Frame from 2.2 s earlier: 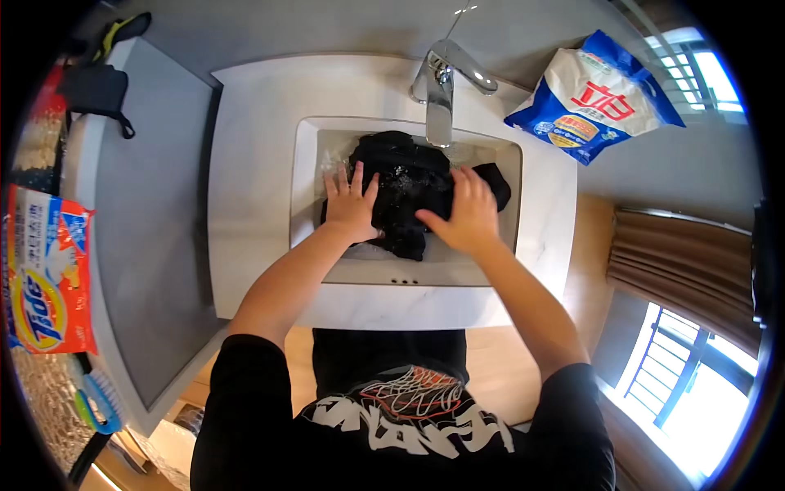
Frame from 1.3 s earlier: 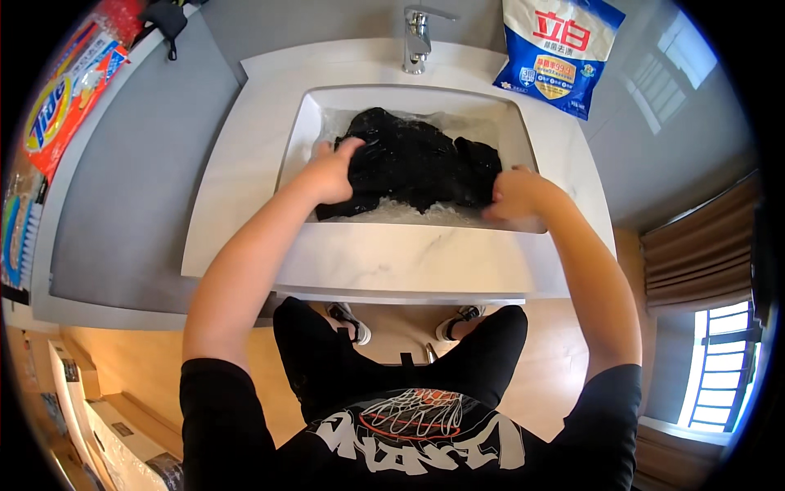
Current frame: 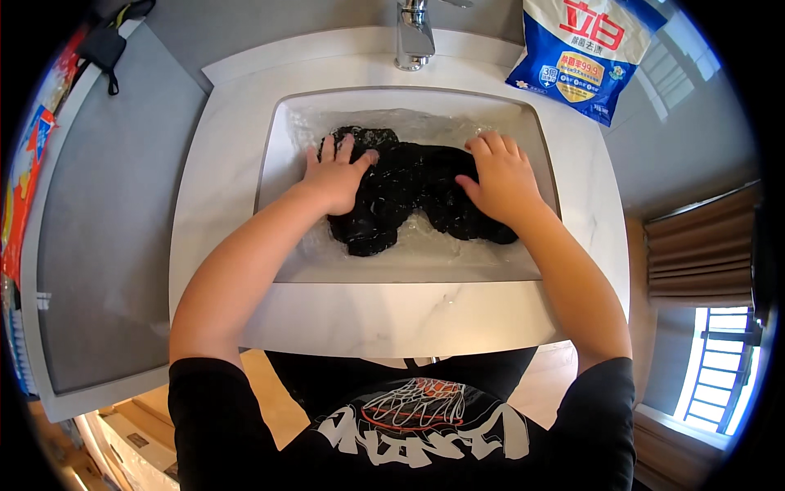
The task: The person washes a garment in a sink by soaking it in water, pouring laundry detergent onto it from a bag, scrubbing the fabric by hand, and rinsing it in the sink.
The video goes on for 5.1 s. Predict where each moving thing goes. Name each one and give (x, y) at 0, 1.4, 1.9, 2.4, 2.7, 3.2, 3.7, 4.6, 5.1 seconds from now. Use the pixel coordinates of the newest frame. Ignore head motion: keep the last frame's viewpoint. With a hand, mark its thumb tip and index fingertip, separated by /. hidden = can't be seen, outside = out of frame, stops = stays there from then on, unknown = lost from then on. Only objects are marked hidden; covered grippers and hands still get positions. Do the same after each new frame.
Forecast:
black garment: (411, 187) (475, 170) (393, 156) (395, 127) (428, 74) (457, 25) (412, 244) (410, 228) (412, 194)
left hand: (338, 192)/(363, 152) (402, 130)/(400, 109) (361, 37)/(343, 29) (246, 4)/outside outside unknown
right hand: (465, 177)/(472, 150) (536, 111)/(516, 82) (430, 229)/(489, 138) (541, 121)/(536, 101) (622, 11)/(629, 5) unknown

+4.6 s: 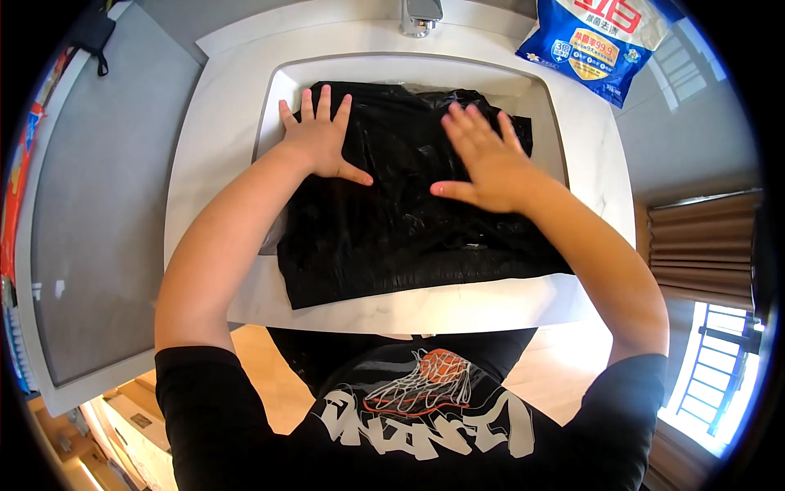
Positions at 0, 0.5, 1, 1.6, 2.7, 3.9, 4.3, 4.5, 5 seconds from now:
black garment: (411, 196) (413, 161) (419, 158) (435, 154) (428, 153) (419, 164) (417, 161) (423, 160) (430, 162)
left hand: (363, 182)/(345, 97) (368, 179)/(350, 94) (388, 170)/(381, 107) (404, 189)/(414, 125) (364, 203)/(386, 157) (370, 222)/(391, 166) (375, 223)/(392, 165) unknown
right hand: (437, 191)/(452, 118) (484, 187)/(444, 123) unknown

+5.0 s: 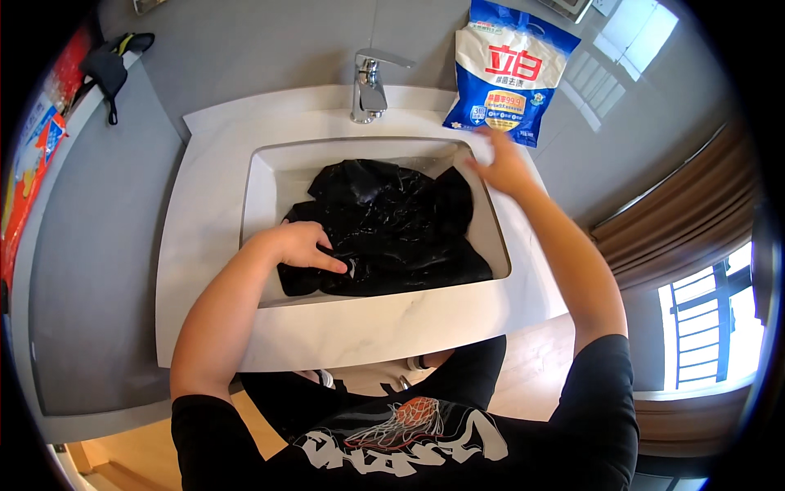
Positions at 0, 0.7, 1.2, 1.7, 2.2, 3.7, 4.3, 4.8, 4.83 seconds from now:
black garment: (386, 228) (372, 227) (368, 229) (366, 225) (355, 229) (347, 225) (356, 223) stops
blue and white detergent bag: (509, 77) (506, 78) (547, 94) (491, 104) (440, 110) (417, 119) (516, 112) (535, 91) (538, 93)
left hand: (343, 275)/(327, 256) (321, 242)/(316, 221) (329, 191)/(331, 198) (317, 161)/(343, 166) (312, 158)/(339, 163) (301, 159)/(325, 164) (300, 167)/(319, 171) (291, 172)/(295, 172) (293, 170)/(297, 170)
right hand: (467, 161)/(480, 132) (542, 93)/(547, 93) (618, 90)/(622, 90) (558, 23)/(556, 12) (484, 24)/(477, 6) (459, 27)/(474, 31) (580, 97)/(583, 103) (580, 110)/(580, 110) (578, 113)/(577, 113)

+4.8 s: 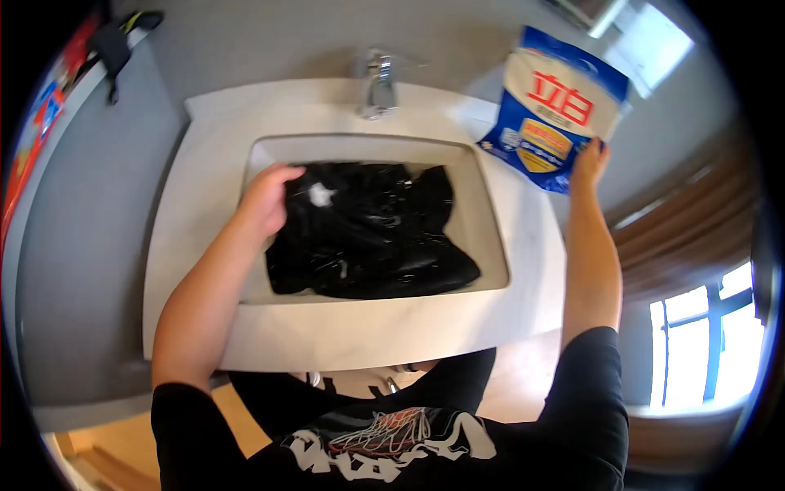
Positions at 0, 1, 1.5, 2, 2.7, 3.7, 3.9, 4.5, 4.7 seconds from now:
black garment: (368, 231) (380, 248) (374, 241) (385, 260) (388, 240) (397, 242) (385, 260) (394, 245) (382, 244)
left hand: (298, 171)/(302, 171) (324, 191)/(332, 191) (321, 236)/(313, 219) (356, 183)/(380, 189) (368, 171)/(381, 184) (363, 189)/(360, 183) (360, 172)/(379, 181) (371, 168)/(384, 182) (354, 166)/(368, 177)
right hand: (593, 136)/(591, 134) (441, 215)/(446, 187) (409, 233)/(404, 208) (368, 218)/(390, 231) (408, 166)/(410, 172) (418, 199)/(418, 188) (366, 209)/(376, 219) (409, 164)/(412, 180) (395, 179)/(401, 186)

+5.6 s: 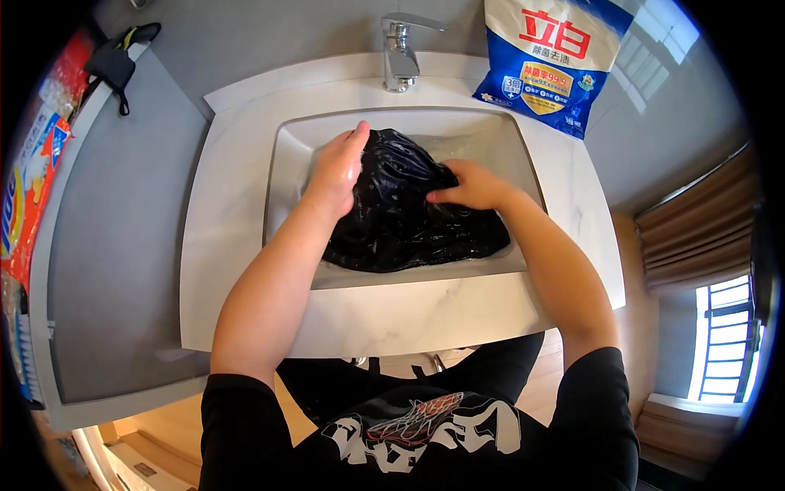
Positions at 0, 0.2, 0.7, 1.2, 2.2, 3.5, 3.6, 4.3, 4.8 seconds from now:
black garment: (405, 206) (425, 200) (402, 224) (416, 193) (408, 211) (402, 208) (401, 214) (411, 193) (419, 186)
left hand: (363, 124)/(379, 135) (400, 179)/(392, 138) (389, 151)/(409, 158) (385, 142)/(395, 135) (390, 143)/(398, 141) (371, 160)/(376, 139) (377, 166)/(378, 145) (367, 147)/(369, 133) (369, 135)/(403, 147)
right hand: (433, 200)/(437, 174) (441, 148)/(440, 149) (381, 167)/(398, 177) (436, 129)/(445, 134) (411, 128)/(424, 141) (421, 167)/(413, 168) (403, 187)/(395, 173) (470, 104)/(470, 104) (470, 125)/(456, 124)

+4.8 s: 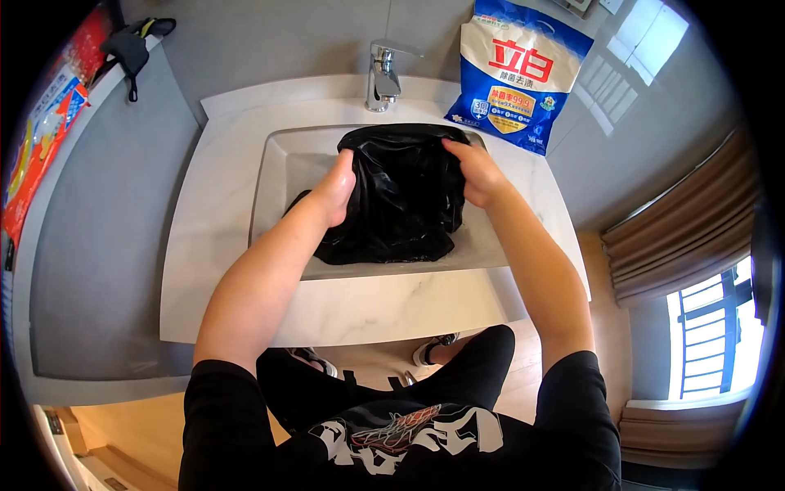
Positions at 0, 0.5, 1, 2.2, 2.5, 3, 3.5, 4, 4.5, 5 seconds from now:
black garment: (395, 196) (380, 231) (384, 200) (391, 223) (379, 194) (406, 191) (385, 206) (390, 195) (409, 185) (398, 196)
left hand: (353, 149)/(381, 162) (365, 156)/(383, 163) (368, 142)/(364, 141) (384, 142)/(396, 161) (348, 129)/(363, 139) (390, 180)/(376, 128) (382, 179)/(393, 159) (389, 163)/(390, 146) (401, 165)/(405, 153) (378, 172)/(403, 170)
right hand: (443, 142)/(430, 141) (364, 175)/(381, 181) (418, 145)/(416, 151) (396, 151)/(404, 162) (423, 189)/(420, 184) (436, 150)/(428, 150) (442, 229)/(435, 215) (451, 206)/(444, 201) (459, 164)/(458, 143) (541, 113)/(565, 120)

